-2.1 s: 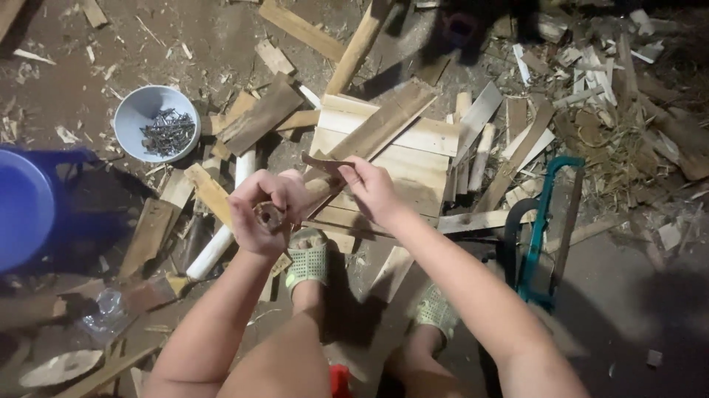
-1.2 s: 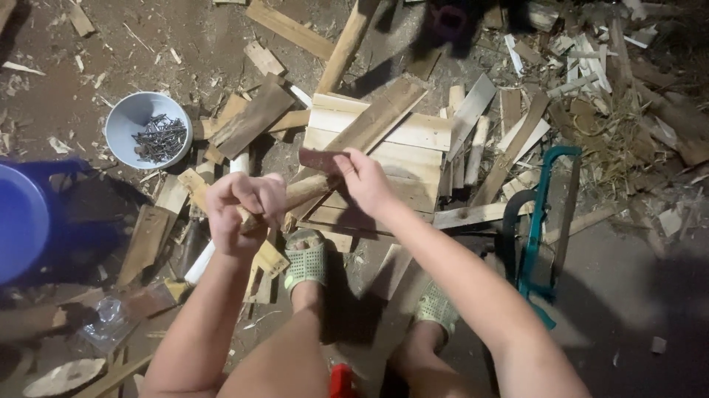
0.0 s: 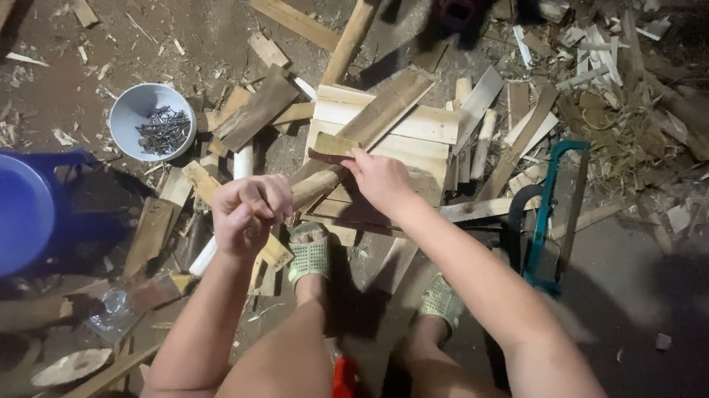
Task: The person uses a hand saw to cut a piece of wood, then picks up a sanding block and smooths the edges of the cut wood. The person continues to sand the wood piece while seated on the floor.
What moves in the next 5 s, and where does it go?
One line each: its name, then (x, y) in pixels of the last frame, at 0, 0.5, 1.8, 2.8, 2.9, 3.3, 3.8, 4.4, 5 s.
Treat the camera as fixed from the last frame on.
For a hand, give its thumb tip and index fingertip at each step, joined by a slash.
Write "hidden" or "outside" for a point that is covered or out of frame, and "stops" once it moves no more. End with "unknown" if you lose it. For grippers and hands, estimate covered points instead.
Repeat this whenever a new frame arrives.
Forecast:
round wooden stick: (294, 196) (298, 205) (342, 223) (291, 200) (294, 200) (308, 177) (303, 188) (298, 192) (305, 188)
piece of sandpaper: (335, 149) (326, 153) (350, 163) (353, 156) (352, 155) (372, 123) (348, 131) (328, 144) (353, 123)
left hand: (253, 212)/(268, 221) (253, 225)/(283, 236) (349, 294)/(342, 280) (263, 204)/(265, 200) (268, 207)/(266, 193) (284, 211)/(285, 187) (296, 221)/(296, 191) (293, 221)/(296, 192) (289, 221)/(299, 194)
right hand: (344, 164)/(355, 155) (333, 180)/(321, 163) (367, 179)/(358, 175) (360, 176)/(358, 175) (358, 178)/(358, 175) (372, 146)/(364, 126) (345, 151)/(336, 135) (342, 165)/(329, 158) (359, 137)/(354, 128)

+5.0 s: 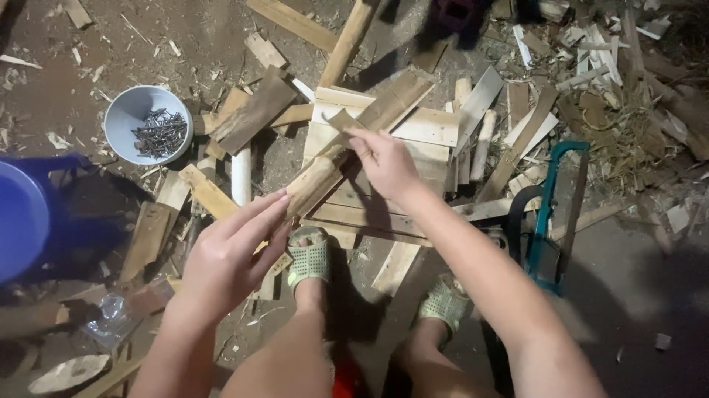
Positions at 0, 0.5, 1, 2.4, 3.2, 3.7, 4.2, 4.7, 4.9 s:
round wooden stick: (296, 193) (289, 202) (297, 196) (289, 203) (289, 205) (284, 203) (282, 206) (288, 205) (288, 203)
piece of sandpaper: (345, 126) (318, 152) (331, 142) (323, 149) (317, 153) (317, 158) (296, 156) (315, 157) (316, 154)
left hand: (280, 227)/(289, 200) (284, 228)/(293, 199) (284, 229)/(292, 200) (298, 231)/(291, 193) (298, 233)/(295, 195) (286, 226)/(291, 191) (282, 237)/(281, 185) (287, 233)/(285, 184) (288, 232)/(286, 182)
right hand: (351, 139)/(346, 131) (326, 177)/(310, 166) (335, 161)/(326, 149) (325, 176)/(312, 171) (320, 173)/(303, 159) (325, 186)/(310, 179) (311, 195)/(295, 175) (325, 195)/(316, 181) (331, 185)/(326, 175)

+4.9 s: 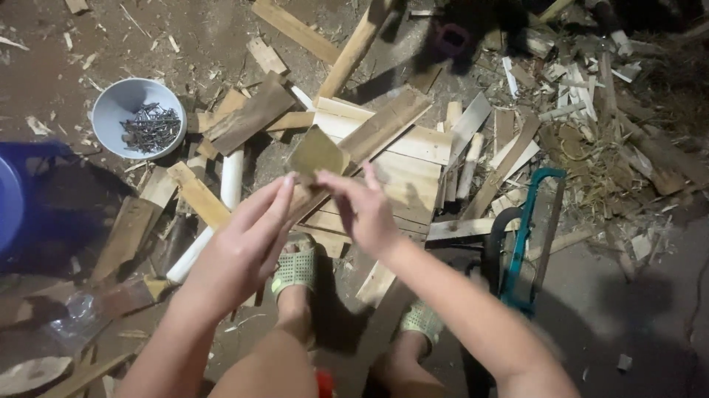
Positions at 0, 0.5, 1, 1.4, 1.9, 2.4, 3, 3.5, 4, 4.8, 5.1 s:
round wooden stick: (291, 202) (295, 201) (297, 198) (304, 194) (302, 197) (305, 196) (304, 196) (302, 199) (297, 204) (306, 204) (307, 206)
piece of sandpaper: (317, 157) (317, 156) (322, 156) (344, 157) (334, 158) (339, 159) (339, 158) (325, 162) (320, 156) (333, 161) (362, 185)
left hand: (288, 231)/(292, 181) (289, 229)/(294, 181) (292, 226)/(294, 179) (294, 229)/(301, 177) (294, 233)/(304, 182) (295, 232)/(305, 182) (296, 232)/(304, 183) (295, 229)/(300, 185) (291, 221)/(296, 178) (306, 217)/(309, 182) (301, 234)/(316, 197)
right hand: (330, 188)/(325, 178) (328, 196)/(324, 188) (331, 186)/(329, 182) (348, 181)/(330, 167) (326, 185)/(321, 176) (331, 188)/(322, 177) (328, 186)/(326, 177) (335, 202)/(315, 180) (326, 190)/(315, 176) (338, 192)/(324, 173) (374, 180)/(366, 169)

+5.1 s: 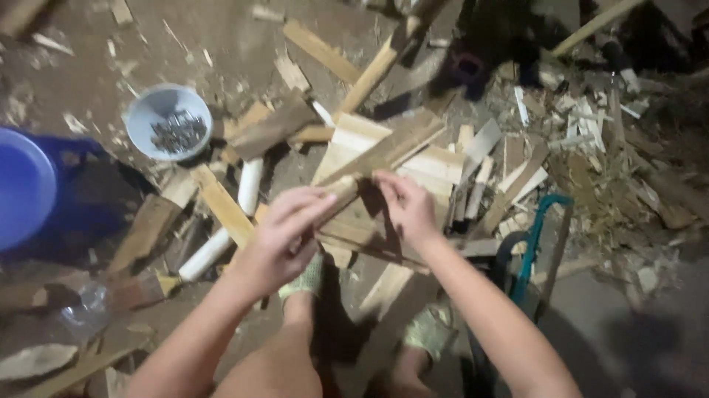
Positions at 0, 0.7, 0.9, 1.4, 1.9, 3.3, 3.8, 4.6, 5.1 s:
round wooden stick: (322, 205) (327, 203) (325, 213) (329, 205) (329, 196) (321, 194) (320, 196) (314, 194) (271, 188)
piece of sandpaper: (371, 191) (366, 170) (366, 176) (367, 169) (365, 163) (382, 150) (369, 161) (370, 160) (362, 159)
left hand: (313, 232)/(333, 196) (318, 222)/(337, 199) (327, 242)/(351, 220) (332, 211)/(342, 219) (331, 188)/(335, 203) (312, 194)/(318, 211) (315, 195)/(319, 210) (307, 194)/(312, 200) (208, 186)/(220, 190)
right hand: (383, 187)/(376, 176) (371, 182)/(359, 179) (365, 188)/(354, 181) (368, 183)/(357, 178) (365, 176)/(356, 173) (381, 165)/(372, 157) (360, 178)/(351, 173) (363, 178)/(355, 170) (367, 169)/(356, 156)

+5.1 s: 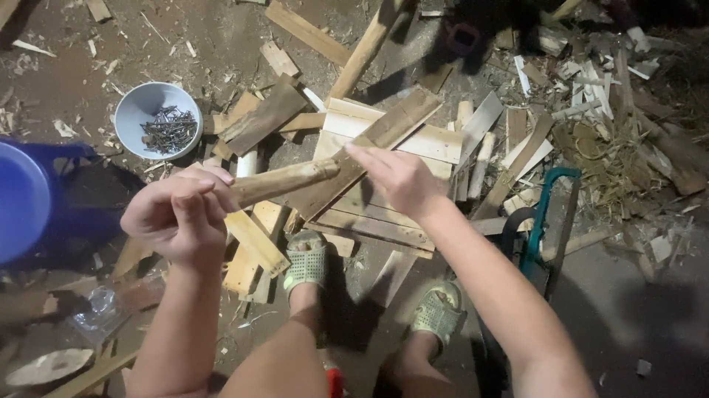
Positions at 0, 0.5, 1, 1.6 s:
round wooden stick: (257, 187) (259, 206) (267, 210) (262, 214)
piece of sandpaper: (358, 149) (340, 183) (342, 181) (344, 200)
left hand: (190, 190)/(205, 192) (213, 208)/(238, 203) (212, 203)/(239, 201) (216, 209)/(234, 203)
right hand: (363, 159)/(351, 147) (337, 177)/(322, 171) (349, 176)/(333, 162) (349, 196)/(331, 186)

